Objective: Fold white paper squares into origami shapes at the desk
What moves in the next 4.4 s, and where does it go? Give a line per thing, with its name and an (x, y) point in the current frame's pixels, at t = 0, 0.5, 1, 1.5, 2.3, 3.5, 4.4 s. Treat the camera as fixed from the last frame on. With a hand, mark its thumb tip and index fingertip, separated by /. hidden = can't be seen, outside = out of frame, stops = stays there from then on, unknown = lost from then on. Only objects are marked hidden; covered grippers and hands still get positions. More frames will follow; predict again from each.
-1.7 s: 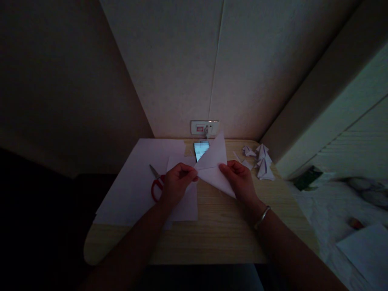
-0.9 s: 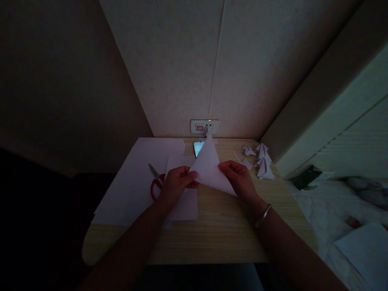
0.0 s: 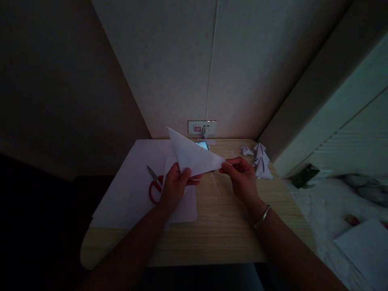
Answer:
left hand: (192, 168)/(190, 165) (195, 170)/(195, 167) (195, 171)/(197, 167) (197, 171)/(197, 168) (202, 176)/(202, 177) stops
right hand: (224, 164)/(227, 164) (224, 164)/(227, 163) (226, 162)/(230, 154) (217, 167)/(218, 165) (220, 166)/(222, 168) (216, 169)/(217, 175) (224, 168)/(220, 163)

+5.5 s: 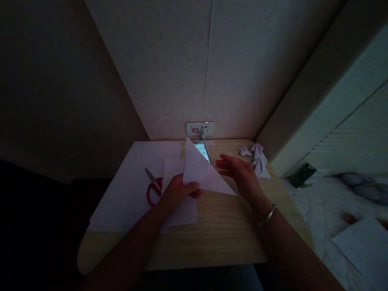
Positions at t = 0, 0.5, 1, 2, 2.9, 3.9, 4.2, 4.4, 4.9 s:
white paper sheet folded into a triangle: (201, 173) (208, 171) (213, 176) (214, 186) (203, 194) (211, 177) (205, 176) (206, 181) (212, 175)
left hand: (200, 183)/(198, 184) (191, 170)/(189, 172) (193, 172)/(193, 175) (192, 172)/(193, 170) (192, 171)/(188, 168) (200, 177)/(199, 178) (191, 174)/(187, 172) (193, 175)/(189, 175) (180, 166)/(178, 169)
right hand: (231, 159)/(222, 156) (215, 170)/(218, 176) (212, 173)/(208, 173) (211, 180)/(208, 174) (210, 178)/(201, 185) (222, 166)/(220, 168) (219, 170)/(217, 169) (214, 174)/(215, 172) (221, 166)/(221, 166)

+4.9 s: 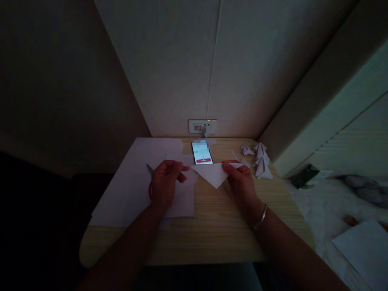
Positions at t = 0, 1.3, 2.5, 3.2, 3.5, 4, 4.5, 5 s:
white paper sheet folded into a triangle: (214, 173) (204, 196) (205, 177) (210, 171) (205, 187) (193, 197) (193, 194) (197, 181)
left hand: (182, 163)/(180, 166) (207, 182)/(204, 189) (201, 174)/(196, 181) (204, 181)/(203, 185) (198, 171)/(197, 183) (188, 163)/(194, 175) (182, 161)/(194, 165) (185, 161)/(193, 159)
right hand: (223, 165)/(223, 165) (208, 177)/(212, 182) (213, 172)/(213, 179) (218, 166)/(219, 173) (212, 175)/(214, 183) (204, 185)/(211, 194) (205, 183)/(211, 194) (204, 183)/(203, 194)

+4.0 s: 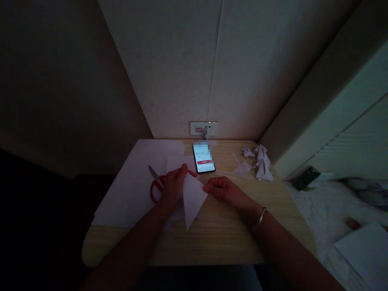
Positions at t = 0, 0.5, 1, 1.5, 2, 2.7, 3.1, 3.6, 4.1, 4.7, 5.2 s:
white paper sheet folded into a triangle: (193, 198) (194, 196) (198, 182) (203, 180) (188, 171) (193, 175) (195, 177) (196, 186) (193, 168) (192, 171) (194, 172)
left hand: (189, 165)/(195, 176) (183, 162)/(194, 166) (186, 162)/(194, 160) (188, 164)/(196, 161) (170, 159)/(174, 151) (180, 163)/(183, 163) (193, 169)/(189, 166) (195, 174)/(196, 171) (176, 163)/(185, 159) (199, 175)/(200, 167) (205, 186)/(205, 171)
right hand: (204, 186)/(212, 196) (205, 185)/(211, 195) (205, 185)/(204, 195) (202, 191)/(204, 198) (205, 189)/(203, 182) (205, 192)/(199, 179) (220, 174)/(213, 172) (219, 187)/(212, 187) (222, 183)/(218, 182) (210, 182)/(213, 184) (212, 173)/(218, 179)

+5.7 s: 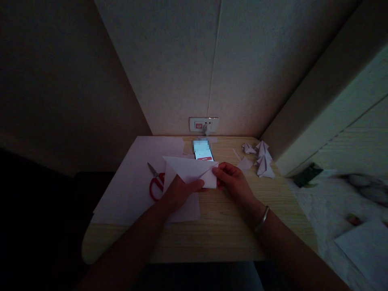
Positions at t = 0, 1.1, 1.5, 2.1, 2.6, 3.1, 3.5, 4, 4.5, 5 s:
white paper sheet folded into a triangle: (195, 171) (200, 167) (199, 164) (199, 172) (205, 163) (206, 164) (204, 165) (201, 167) (200, 173) (197, 166)
left hand: (204, 181)/(201, 172) (208, 180)/(208, 175) (204, 175)/(206, 170) (200, 179)/(199, 179) (205, 178)/(202, 167) (206, 179)/(202, 170) (204, 177)/(200, 168) (205, 176)/(204, 172) (208, 181)/(208, 186) (204, 175)/(204, 178)
right hand: (214, 169)/(216, 174) (221, 165)/(222, 170) (222, 164)/(223, 169) (221, 165)/(221, 169) (228, 162)/(227, 165) (228, 162)/(229, 165) (227, 163)/(227, 166) (224, 164)/(224, 169) (224, 164)/(224, 170) (208, 174)/(212, 182)

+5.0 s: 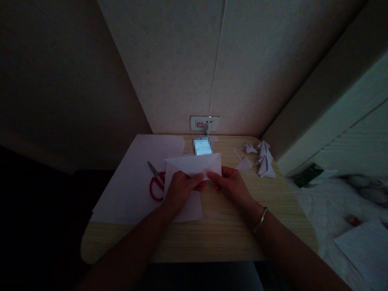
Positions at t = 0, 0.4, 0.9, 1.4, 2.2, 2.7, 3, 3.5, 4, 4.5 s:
white paper sheet folded into a triangle: (198, 166) (197, 166) (195, 165) (198, 168) (204, 166) (201, 171) (206, 180) (204, 184) (205, 181) (205, 172)
left hand: (205, 175)/(205, 177) (204, 174)/(204, 178) (204, 174)/(202, 177) (204, 177)/(202, 182) (199, 171)/(195, 175) (192, 166)/(190, 168) (198, 171)/(196, 173) (197, 168)/(197, 167) (196, 169)/(194, 168) (195, 167)/(191, 166)
right hand: (209, 174)/(213, 181) (211, 172)/(213, 180) (212, 172)/(208, 172) (222, 163)/(221, 167) (216, 169)/(216, 174) (214, 173)/(208, 176) (214, 173)/(212, 169) (216, 174)/(217, 177) (220, 167)/(218, 164) (215, 168)/(216, 173)

